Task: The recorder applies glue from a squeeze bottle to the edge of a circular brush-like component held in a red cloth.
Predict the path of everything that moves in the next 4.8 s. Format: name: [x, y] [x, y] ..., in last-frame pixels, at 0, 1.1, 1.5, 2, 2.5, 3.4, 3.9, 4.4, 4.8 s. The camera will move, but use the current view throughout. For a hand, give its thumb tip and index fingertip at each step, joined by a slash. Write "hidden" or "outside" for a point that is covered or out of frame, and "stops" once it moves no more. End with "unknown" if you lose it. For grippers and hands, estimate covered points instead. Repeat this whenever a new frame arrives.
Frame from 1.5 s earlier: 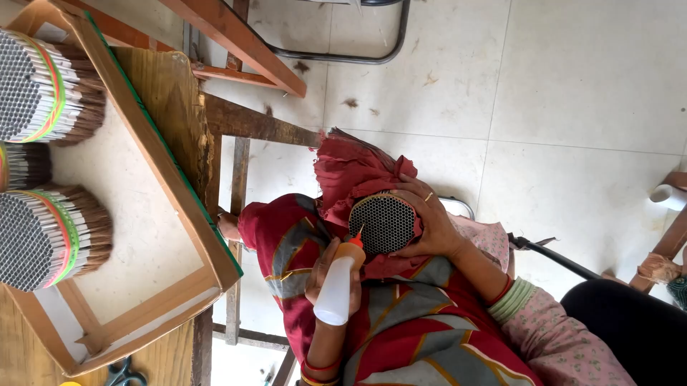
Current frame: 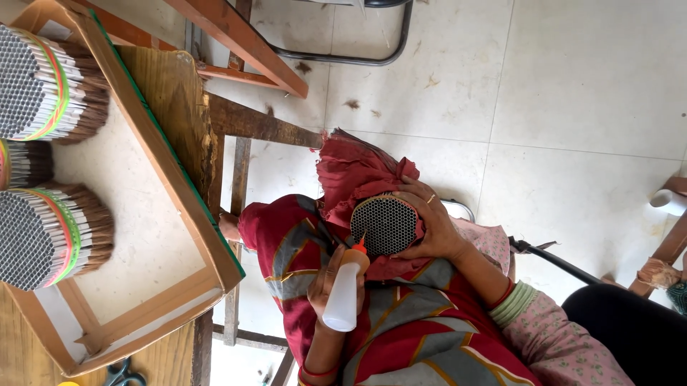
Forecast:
white glue squeeze bottle with red nozzle: [346, 289] [306, 205] [331, 196] [339, 195] [315, 206] [332, 210] stops
round bundle of brush ferrules: [383, 225] [381, 234] [380, 241] [380, 241] [377, 251] [385, 271] stops
red cloth rag: [362, 177] [365, 181] [420, 205] [406, 201] [378, 200] [409, 222] [401, 216] [398, 219] [402, 225]
left hand: [362, 271]/[350, 262] [309, 201]/[325, 192] [333, 190]/[351, 186] [341, 190]/[360, 187] [308, 201]/[332, 191] [329, 204]/[352, 201] stops
right hand: [394, 255]/[396, 193] [402, 263]/[390, 200] [431, 176]/[425, 174] [402, 180]/[399, 169] [394, 280]/[385, 197] [392, 206]/[380, 194] [381, 189]/[377, 186] [380, 199]/[372, 186] [383, 198]/[371, 181]

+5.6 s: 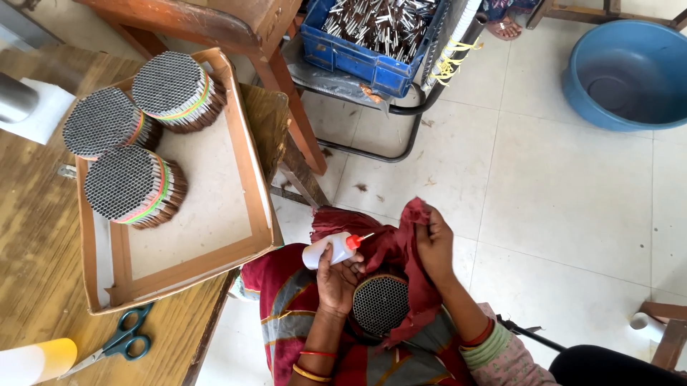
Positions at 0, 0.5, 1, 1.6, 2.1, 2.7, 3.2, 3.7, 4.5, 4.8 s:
white glue squeeze bottle with red nozzle: [330, 250] [336, 248] [334, 245] [320, 239] [313, 314] [334, 316] [344, 327] [359, 329] [357, 334] [357, 336]
round bundle of brush ferrules: [380, 305] [380, 305] [384, 299] [385, 282] [389, 273] stops
red cloth rag: [399, 247] [389, 254] [373, 237] [373, 232] [367, 230] stops
left hand: [327, 246]/[349, 243] [335, 243]/[357, 239] [326, 245]/[351, 235] [312, 239]/[336, 233] [324, 311]/[331, 295] [353, 306]/[340, 282] [362, 313]/[348, 293] [372, 312]/[353, 287] [373, 317]/[351, 292] [372, 317]/[351, 294]
right hand: [417, 219]/[413, 206] [384, 240]/[380, 230] [401, 331]/[387, 249] [391, 314]/[399, 251] [395, 305]/[405, 244] stops

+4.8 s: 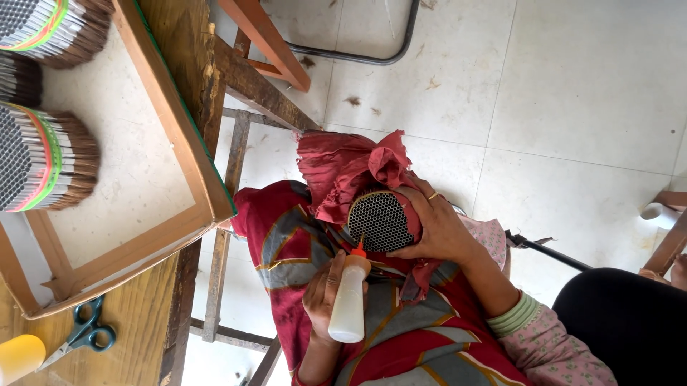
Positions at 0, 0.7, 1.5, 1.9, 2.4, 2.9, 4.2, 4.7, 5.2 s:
white glue squeeze bottle with red nozzle: [350, 298] [347, 303] [347, 305] [348, 305] [334, 271] [347, 267] [346, 272] [344, 275] [344, 277]
left hand: [365, 276]/[341, 253] [365, 282]/[338, 258] [365, 284]/[339, 260] [364, 286]/[337, 262] [353, 256]/[339, 237] [361, 246]/[341, 234] [362, 253]/[342, 234] [362, 257]/[341, 239] [361, 258]/[341, 243]

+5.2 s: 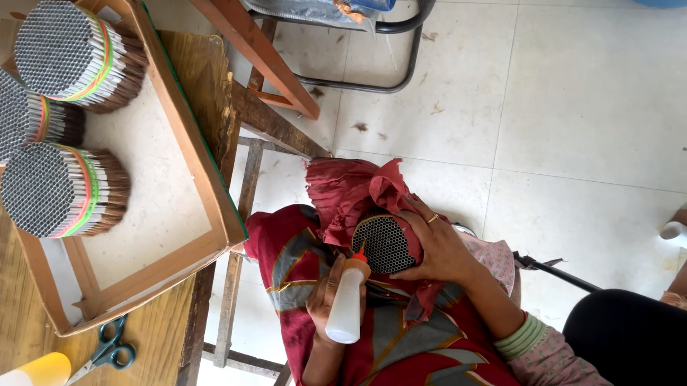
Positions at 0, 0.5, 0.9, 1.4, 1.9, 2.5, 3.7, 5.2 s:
white glue squeeze bottle with red nozzle: [347, 300] [347, 302] [347, 304] [346, 307] [346, 309] [346, 310] [345, 286] [346, 328]
left hand: [363, 281]/[344, 266] [364, 283]/[346, 270] [363, 286]/[345, 270] [363, 288]/[343, 275] [363, 290]/[342, 273] [363, 292]/[344, 279] [356, 300]/[343, 281] [368, 307]/[343, 282]

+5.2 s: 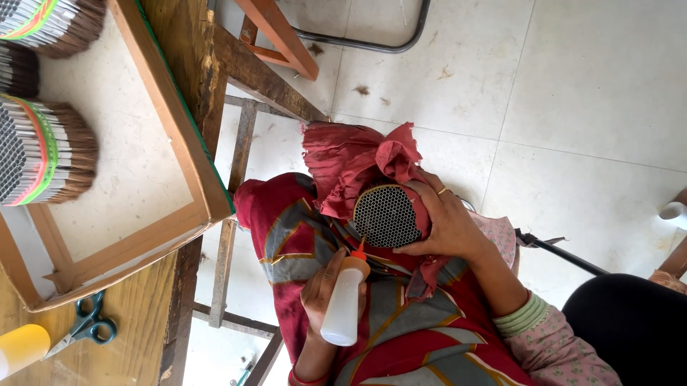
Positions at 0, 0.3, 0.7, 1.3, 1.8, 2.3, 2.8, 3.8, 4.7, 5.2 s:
white glue squeeze bottle with red nozzle: [345, 300] [344, 303] [344, 301] [346, 298] [350, 303] [354, 306] [317, 282] [333, 258] [333, 266] [332, 269]
left hand: [367, 279]/[342, 254] [367, 282]/[341, 255] [366, 280]/[342, 257] [367, 277]/[342, 255] [372, 281]/[348, 258] [373, 284]/[356, 269] [341, 266]/[326, 238] [354, 242]/[341, 221] [354, 248]/[343, 230] [352, 250]/[341, 232]

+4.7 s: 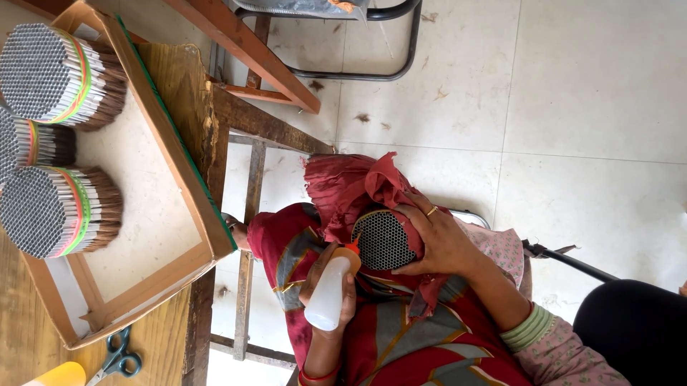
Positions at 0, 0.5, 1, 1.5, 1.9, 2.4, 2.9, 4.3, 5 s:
white glue squeeze bottle with red nozzle: [331, 288] [330, 291] [330, 293] [330, 293] [330, 297] [331, 300] [330, 303] [335, 307] [331, 315]
left hand: [349, 270]/[339, 253] [348, 273]/[337, 256] [349, 275]/[338, 259] [349, 276]/[338, 262] [349, 279]/[339, 263] [350, 281]/[337, 262] [348, 283]/[336, 267] [353, 287]/[338, 269] [353, 294]/[338, 278]

